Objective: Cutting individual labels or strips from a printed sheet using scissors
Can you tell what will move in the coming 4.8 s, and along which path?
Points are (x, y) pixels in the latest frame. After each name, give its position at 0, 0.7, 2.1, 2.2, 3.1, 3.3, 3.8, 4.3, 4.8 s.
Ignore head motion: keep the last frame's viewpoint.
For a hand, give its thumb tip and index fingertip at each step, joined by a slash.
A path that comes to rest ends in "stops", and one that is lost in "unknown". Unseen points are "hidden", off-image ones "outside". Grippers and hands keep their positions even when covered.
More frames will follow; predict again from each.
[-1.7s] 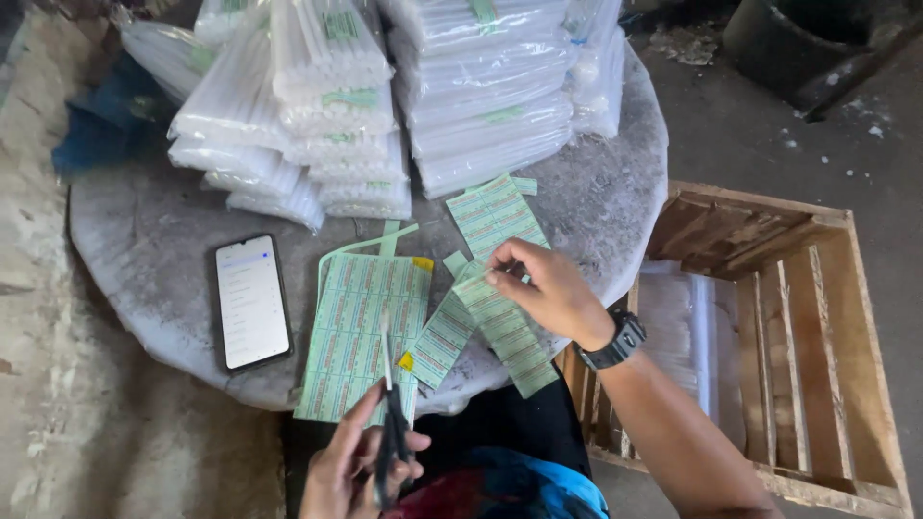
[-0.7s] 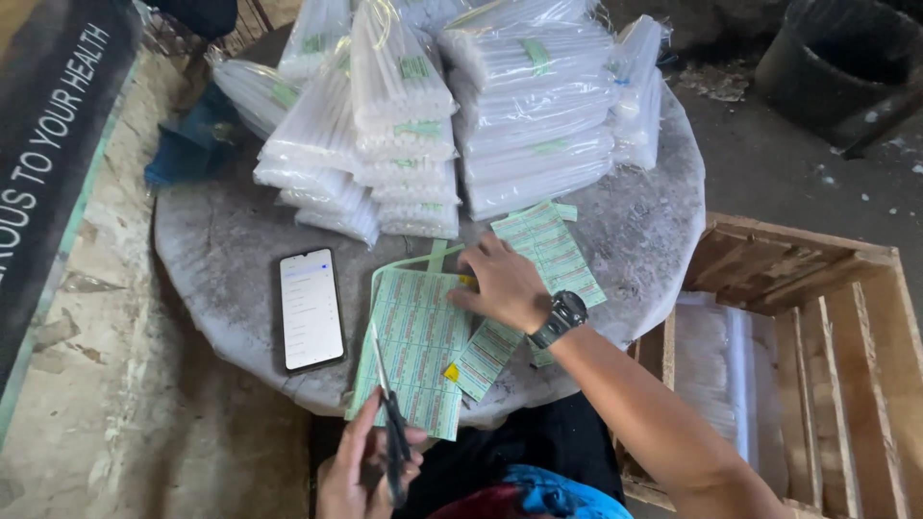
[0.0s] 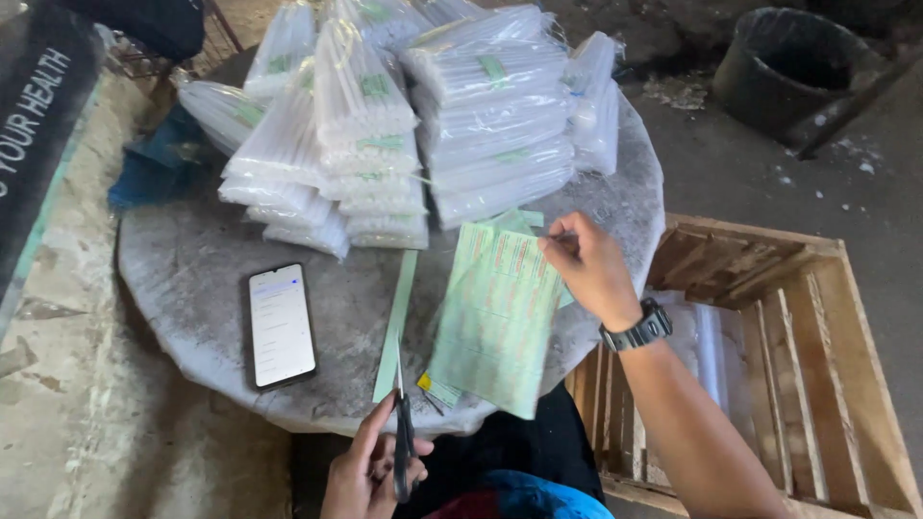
black-handled scissors: (402, 412) (487, 440) (481, 445) (486, 441) (510, 454) (516, 457) (520, 440) stops
large green label sheet with yellow corner: (499, 317) (540, 289) (544, 289) (541, 292) (567, 313) (567, 321) (558, 332) stops
left hand: (418, 453)/(391, 386) (489, 480)/(479, 417) (481, 503)/(474, 427) (491, 502)/(478, 427) (514, 518)/(498, 441) outside/(504, 440) (532, 499)/(510, 420) (529, 505)/(505, 425) (526, 506)/(504, 426)
right hand: (542, 242)/(552, 240) (607, 232)/(601, 230) (604, 274)/(588, 262) (584, 299)/(595, 266) (583, 378)/(565, 420) (576, 388)/(558, 424) (557, 398)/(534, 425) (552, 404)/(527, 429) (550, 405)/(525, 430)

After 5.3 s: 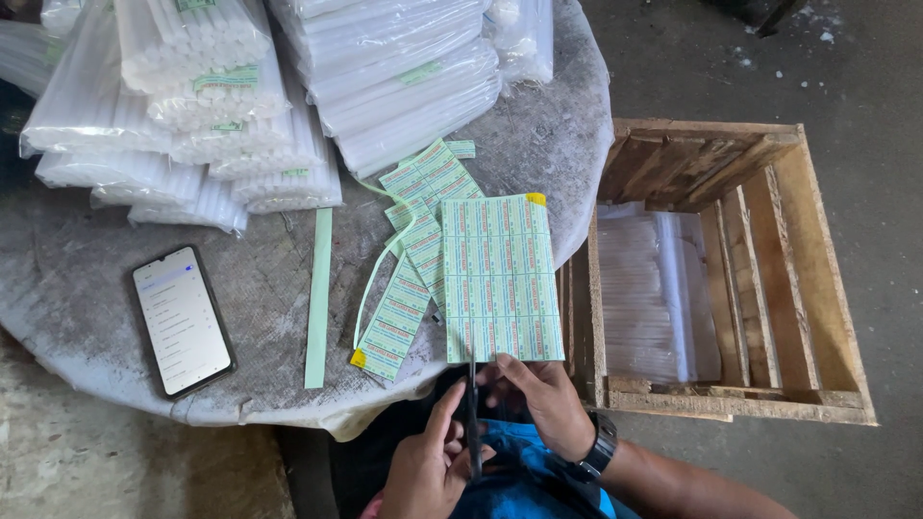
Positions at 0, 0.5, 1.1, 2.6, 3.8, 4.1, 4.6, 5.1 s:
black-handled scissors: (472, 394) (473, 389) (474, 390) (469, 382) (465, 374) (463, 377) (460, 373) (455, 369)
large green label sheet with yellow corner: (502, 278) (502, 278) (500, 284) (498, 295) (494, 305) (496, 308) (493, 311) (485, 317)
left hand: (488, 451)/(459, 379) (489, 449)/(459, 379) (491, 441)/(459, 375) (485, 432)/(457, 373) (477, 420)/(457, 371) (473, 417)/(456, 372) (481, 421)/(457, 376) (468, 409)/(458, 379)
right hand: (502, 355)/(480, 383) (501, 354)/(479, 382) (493, 364)/(481, 385) (491, 379)/(481, 398) (495, 393)/(485, 400) (498, 400)/(488, 405) (489, 402)/(475, 398) (484, 409)/(475, 395)

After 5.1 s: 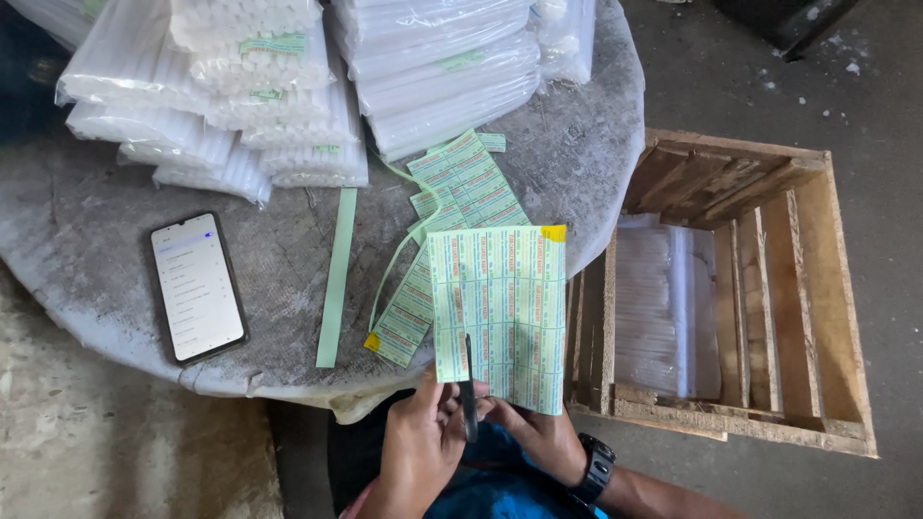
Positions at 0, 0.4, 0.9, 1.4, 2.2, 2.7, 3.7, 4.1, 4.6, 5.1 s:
black-handled scissors: (469, 363) (464, 358) (455, 355) (446, 341) (410, 305) (444, 430) (448, 421) stops
large green label sheet with yellow corner: (500, 314) (496, 318) (489, 323) (480, 329) (491, 315) (485, 296) (474, 300) stops
left hand: (479, 404)/(471, 374) (465, 397)/(454, 347) (460, 389)/(439, 334) (452, 385)/(455, 363) (367, 325)/(415, 309) (412, 513)/(421, 455) (465, 473)/(433, 399) (466, 479)/(436, 400) (469, 475)/(437, 402) (469, 470)/(440, 398)
right hand: (493, 406)/(484, 392) (491, 407)/(475, 398) (485, 410)/(474, 403) (478, 415)/(474, 394) (475, 405)/(466, 401) (501, 371)/(480, 402) (471, 378)/(472, 412) (472, 376)/(475, 414) (471, 377)/(478, 412) (469, 383)/(461, 390)

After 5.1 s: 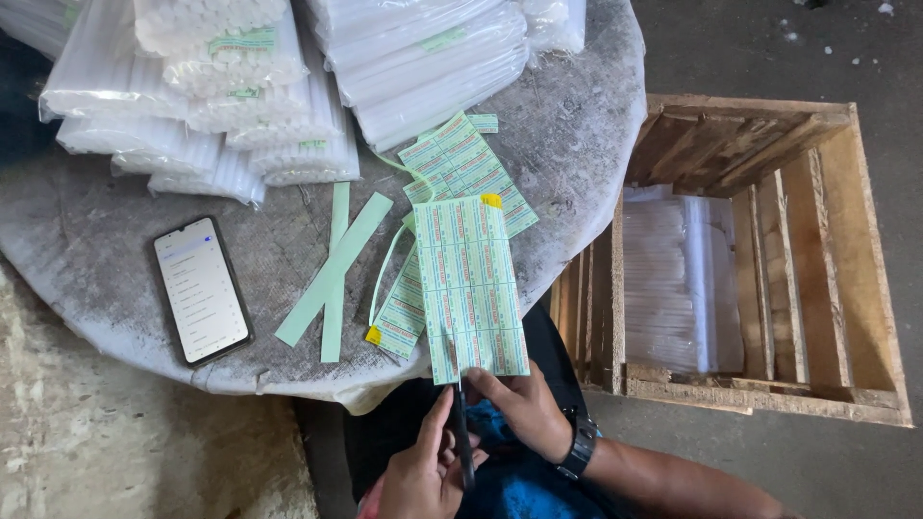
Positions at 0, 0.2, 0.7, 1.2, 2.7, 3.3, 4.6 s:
black-handled scissors: (459, 401) (460, 399) (460, 392) (460, 385) (483, 404) (486, 398) (479, 390)
large green label sheet with yellow corner: (470, 288) (473, 289) (475, 293) (472, 294) (502, 316) (507, 311) (504, 326)
left hand: (478, 454)/(446, 385) (483, 454)/(446, 385) (480, 443)/(450, 387) (486, 435)/(456, 380) (502, 444)/(467, 381) (504, 443)/(474, 379) (491, 435)/(463, 372)
right hand: (472, 370)/(466, 376) (473, 374)/(469, 375) (476, 376)/(471, 384) (477, 380)/(473, 381) (513, 355)/(505, 348) (512, 348)/(536, 369) (508, 364)/(516, 378)

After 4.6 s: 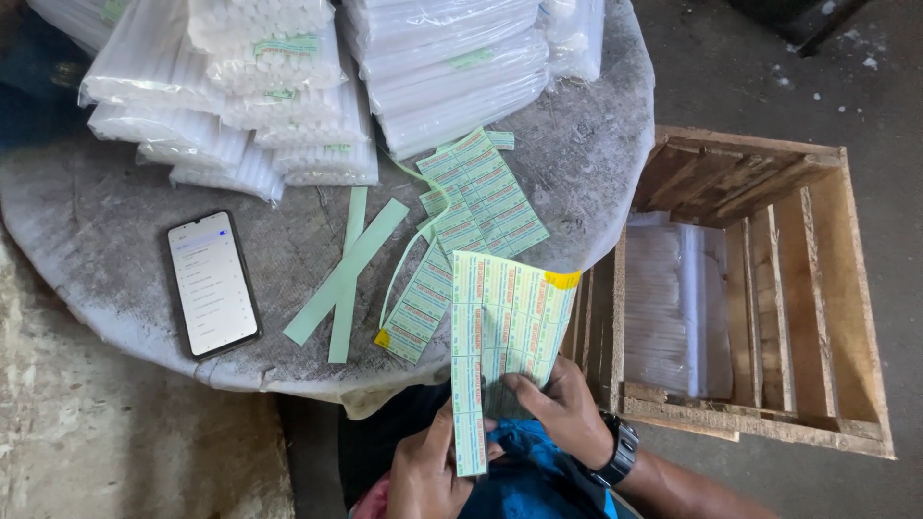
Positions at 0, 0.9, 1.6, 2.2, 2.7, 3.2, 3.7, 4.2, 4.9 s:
black-handled scissors: (482, 401) (474, 391) (466, 370) (433, 286) (456, 369) (502, 406) stops
large green label sheet with yellow corner: (509, 339) (494, 345) (495, 351) (495, 314) (549, 282) (566, 279) (552, 296) (547, 303) (547, 308)
printed green label strip: hidden hidden (449, 405) (402, 313) (339, 261) stops
left hand: (491, 447)/(466, 382) (522, 402)/(493, 331) (465, 413)/(472, 387) (410, 316)/(441, 303) (459, 436)/(446, 362) (502, 460)/(495, 390) (507, 450)/(488, 372) stops
right hand: (512, 377)/(518, 391) (500, 389)/(496, 399) (496, 397)/(482, 398) (506, 357)/(490, 337) (566, 312)/(556, 287) (569, 330)/(575, 283) (559, 336)/(568, 295) (554, 334)/(559, 286) (555, 337)/(559, 286)

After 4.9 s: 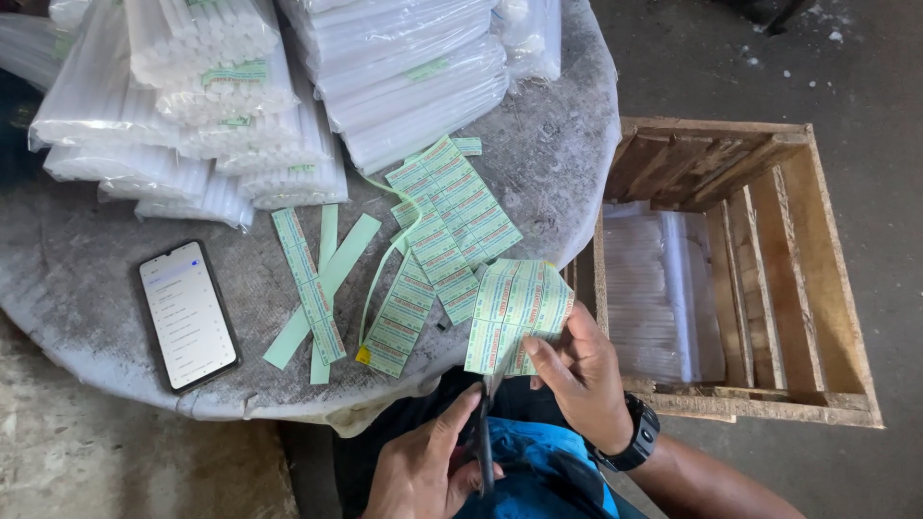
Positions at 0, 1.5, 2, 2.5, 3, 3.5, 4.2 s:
large green label sheet with yellow corner: (519, 313) (523, 301) (519, 293) (520, 296) (504, 307) (505, 311) (519, 324)
left hand: (496, 462)/(470, 385) (495, 463)/(474, 395) (485, 455)/(473, 392) (484, 453)/(473, 404) (489, 459)/(470, 393) (477, 459)/(469, 401) (491, 467)/(474, 401)
right hand: (529, 341)/(530, 290) (528, 340)/(535, 280) (521, 349)/(525, 282) (518, 359)/(529, 281) (511, 368)/(519, 290) (519, 377)/(513, 298) (521, 362)/(523, 297)

